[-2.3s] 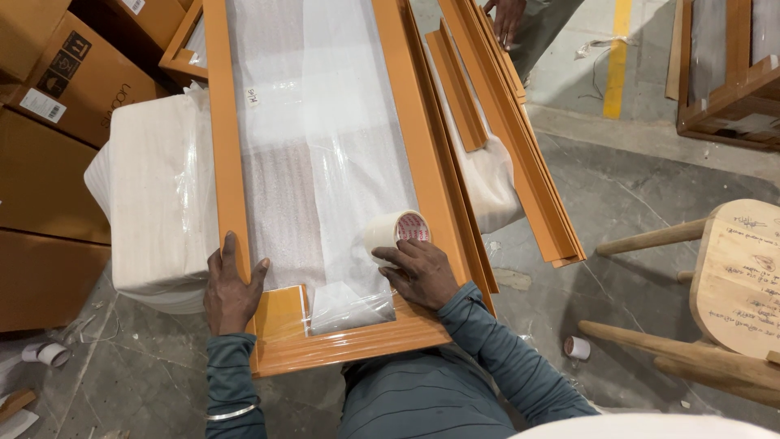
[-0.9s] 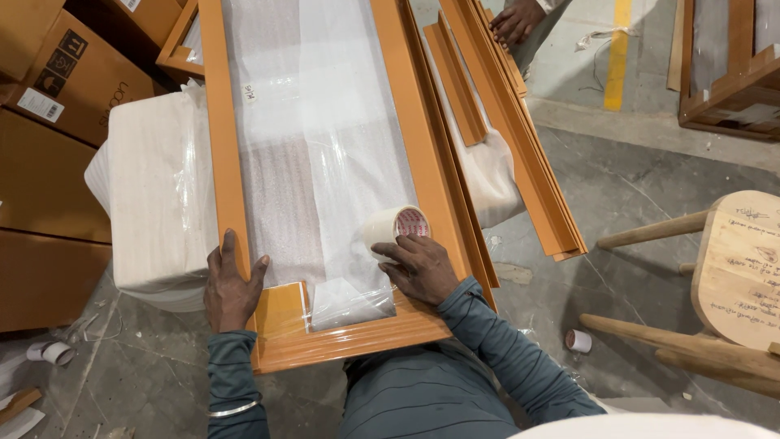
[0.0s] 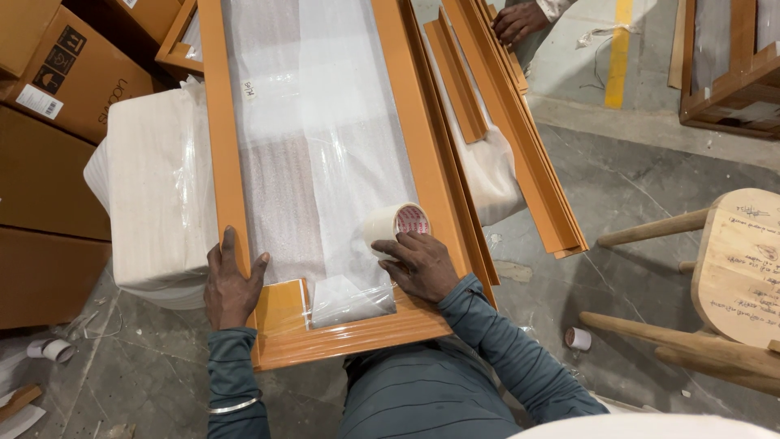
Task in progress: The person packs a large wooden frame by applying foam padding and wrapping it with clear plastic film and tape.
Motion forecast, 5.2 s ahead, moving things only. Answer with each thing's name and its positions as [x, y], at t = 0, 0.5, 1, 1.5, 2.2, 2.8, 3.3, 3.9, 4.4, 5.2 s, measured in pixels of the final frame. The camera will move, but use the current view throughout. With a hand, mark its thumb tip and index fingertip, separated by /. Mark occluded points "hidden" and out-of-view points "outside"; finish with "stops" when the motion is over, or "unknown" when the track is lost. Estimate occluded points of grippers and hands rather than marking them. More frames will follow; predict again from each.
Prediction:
large foam-wrapped frame with orange edges: [316, 123] [316, 123] [316, 124] [316, 123] [316, 122] [315, 122] [316, 123] [320, 123] [332, 120] [324, 120]
left hand: [266, 256]/[227, 230] [266, 256]/[228, 230] [267, 256]/[228, 229] [267, 256]/[229, 229] [268, 255]/[229, 229] [269, 255]/[230, 228] [267, 255]/[228, 228] [268, 253]/[229, 227] [274, 253]/[236, 227] [270, 253]/[251, 239]

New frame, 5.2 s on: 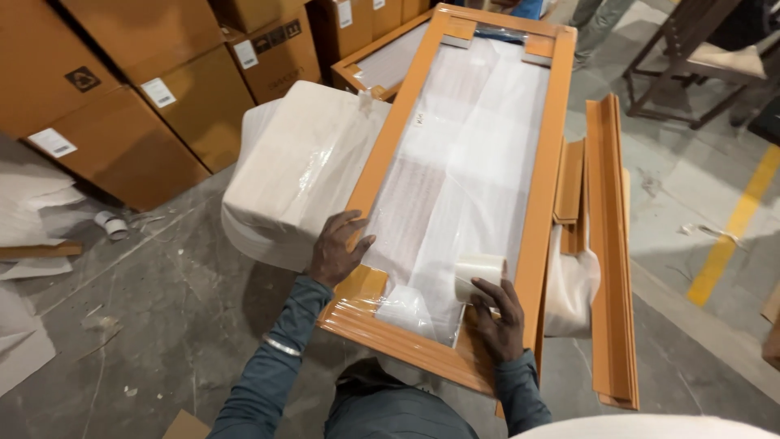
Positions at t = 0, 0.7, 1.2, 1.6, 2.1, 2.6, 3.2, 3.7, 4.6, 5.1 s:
roll of clear tape: [480, 279] [376, 273] [353, 276] [309, 301] [251, 316] stops
large foam-wrapped frame with orange edges: [469, 165] [448, 155] [448, 155] [448, 155] [451, 157] stops
left hand: [374, 240]/[364, 222] [389, 288]/[397, 246] [368, 286]/[382, 251] [359, 275]/[379, 251] [351, 271]/[359, 247] [355, 284]/[363, 259] stops
right hand: [474, 298]/[477, 279] [387, 276]/[380, 269] [385, 281]/[399, 256] [329, 305]/[380, 274] [407, 318]/[432, 294] [498, 331]/[529, 327] stops

